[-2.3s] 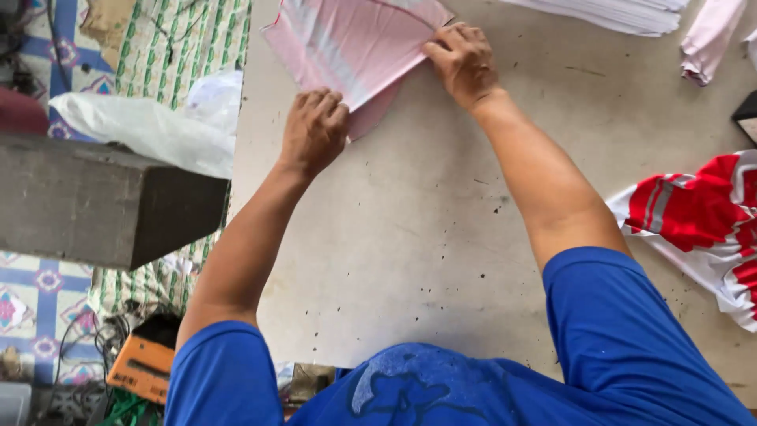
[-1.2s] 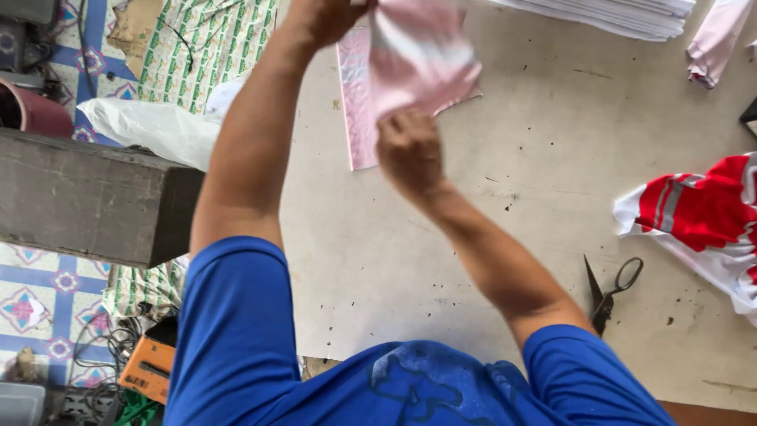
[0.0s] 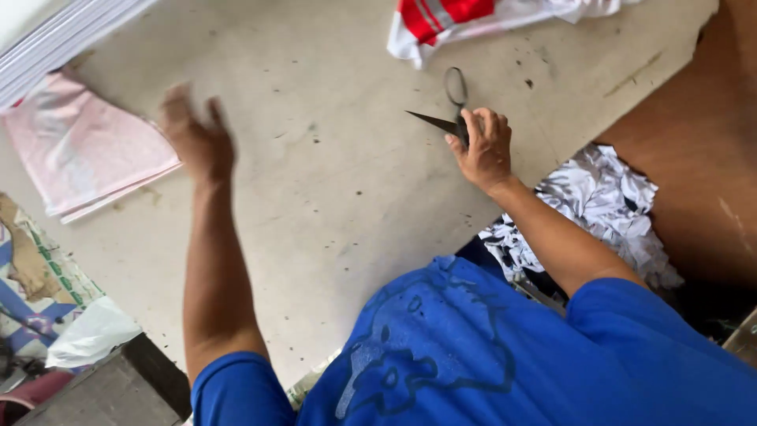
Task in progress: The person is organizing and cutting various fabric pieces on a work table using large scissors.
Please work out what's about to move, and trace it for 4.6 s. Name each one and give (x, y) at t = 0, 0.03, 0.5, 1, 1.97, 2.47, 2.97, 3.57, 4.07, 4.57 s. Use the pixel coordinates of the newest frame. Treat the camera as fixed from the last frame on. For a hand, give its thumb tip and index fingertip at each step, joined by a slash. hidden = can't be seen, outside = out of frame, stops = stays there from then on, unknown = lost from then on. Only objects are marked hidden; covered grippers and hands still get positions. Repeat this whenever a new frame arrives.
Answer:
large black scissors: (457, 124) (461, 124) (559, 85) outside outside stops
red and white printed fabric: (473, 17) (473, 17) outside (349, 133) (429, 164) (427, 136) (425, 103) (428, 114) (427, 118) (424, 140)
left hand: (214, 99)/(188, 88) (248, 91)/(233, 74) (403, 61)/(388, 42) (275, 266)/(259, 258) (298, 333)/(296, 326) unknown
right hand: (443, 136)/(458, 113) (453, 134)/(470, 109) (562, 96)/(569, 76) outside unknown

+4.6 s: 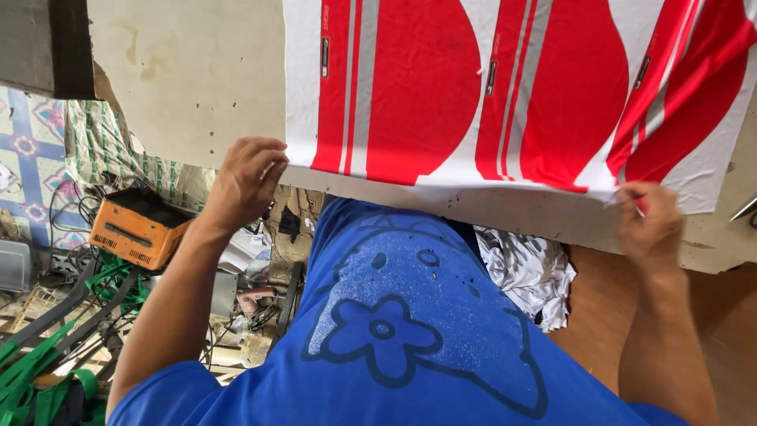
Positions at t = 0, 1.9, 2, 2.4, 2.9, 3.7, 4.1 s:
red and white printed fabric: (503, 95) hidden outside (480, 35) (484, 36) (482, 37) (457, 42)

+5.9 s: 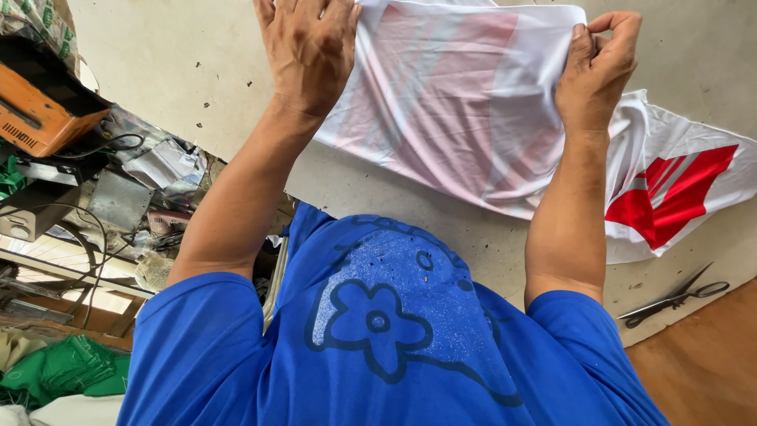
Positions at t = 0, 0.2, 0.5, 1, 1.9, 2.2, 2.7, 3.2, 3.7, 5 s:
red and white printed fabric: (503, 124) (504, 123) (503, 117) (506, 114) (521, 120) (525, 133) (538, 145) (518, 130) (512, 119) (539, 135)
right hand: (586, 26)/(593, 33) (590, 27)/(596, 34) (597, 26)/(603, 30) (576, 21)/(601, 15) (561, 65)/(589, 48) (461, 185)/(516, 140) (452, 206)/(522, 148) (469, 176)/(543, 129) (457, 139)/(530, 96) (464, 156)/(538, 120)

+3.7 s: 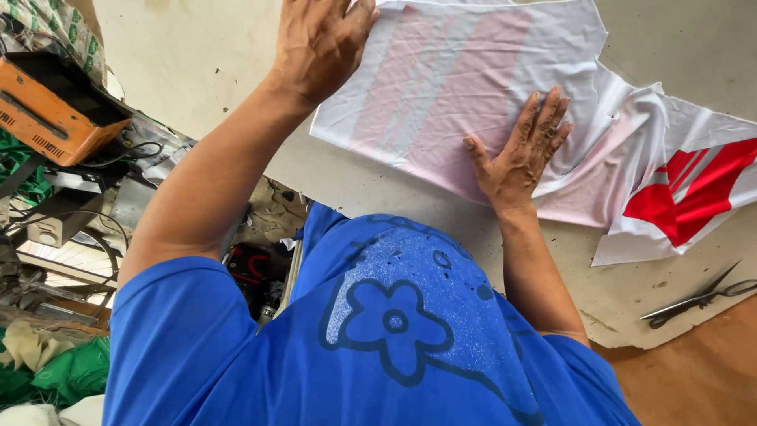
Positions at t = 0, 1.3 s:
red and white printed fabric: (520, 118) (549, 134)
left hand: outside/(360, 8) (420, 92)/(424, 41)
right hand: (466, 140)/(539, 95) (473, 156)/(548, 120)

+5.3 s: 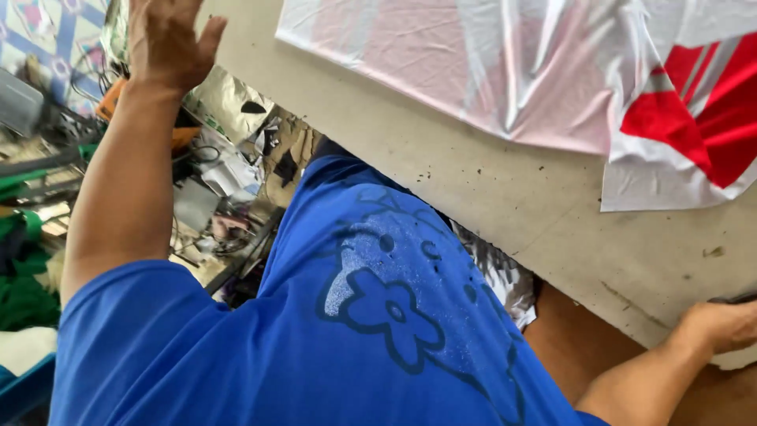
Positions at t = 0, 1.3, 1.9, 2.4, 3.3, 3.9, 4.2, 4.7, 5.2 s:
large black scissors: (733, 302) (217, 35) (230, 33) (225, 28) outside outside outside outside outside
red and white printed fabric: (532, 77) (409, 78) (405, 68) (400, 65) (407, 48) (407, 33) (408, 17) outside outside
left hand: (216, 20)/outside (273, 28)/(265, 26) (268, 21)/(265, 24) (271, 23)/(268, 25) (273, 29)/(276, 28) (274, 30)/(277, 30) (270, 22)/(272, 32) (270, 18)/(272, 27) (263, 33)/(265, 36)
right hand: (731, 302)/outside (238, 119)/(262, 144) (244, 113)/(267, 135) (244, 111)/(262, 134) (252, 64)/(272, 90) (268, 43)/(282, 67) (279, 20)/(289, 50) outside/(300, 29) outside

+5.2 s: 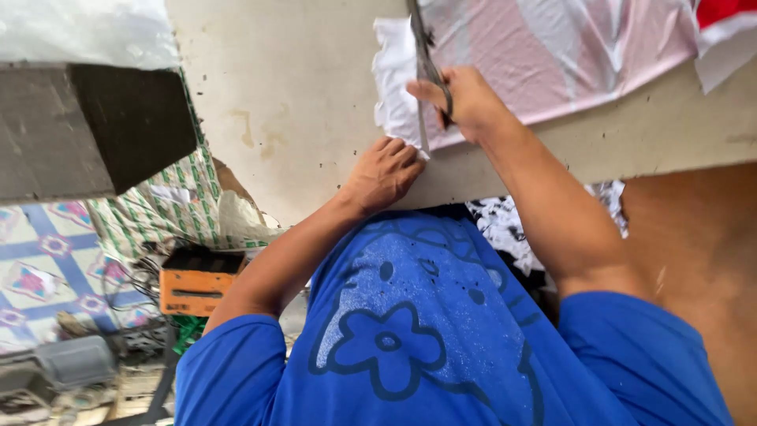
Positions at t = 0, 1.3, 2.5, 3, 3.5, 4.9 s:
large black scissors: (423, 47) (586, 152) (597, 119) (599, 100) (593, 86) (566, 61)
red and white printed fabric: (562, 57) (593, 85) (636, 68) (636, 64) (640, 57) hidden
white fabric offcut strip: (396, 83) (349, 158) stops
left hand: (417, 167)/(417, 168) (544, 111)/(517, 65) (552, 110)/(518, 63) stops
right hand: (405, 84)/(432, 102) (577, 191)/(602, 192) (592, 167)/(632, 154) (599, 151)/(640, 132) (599, 137)/(636, 116) (563, 115)/(594, 102)

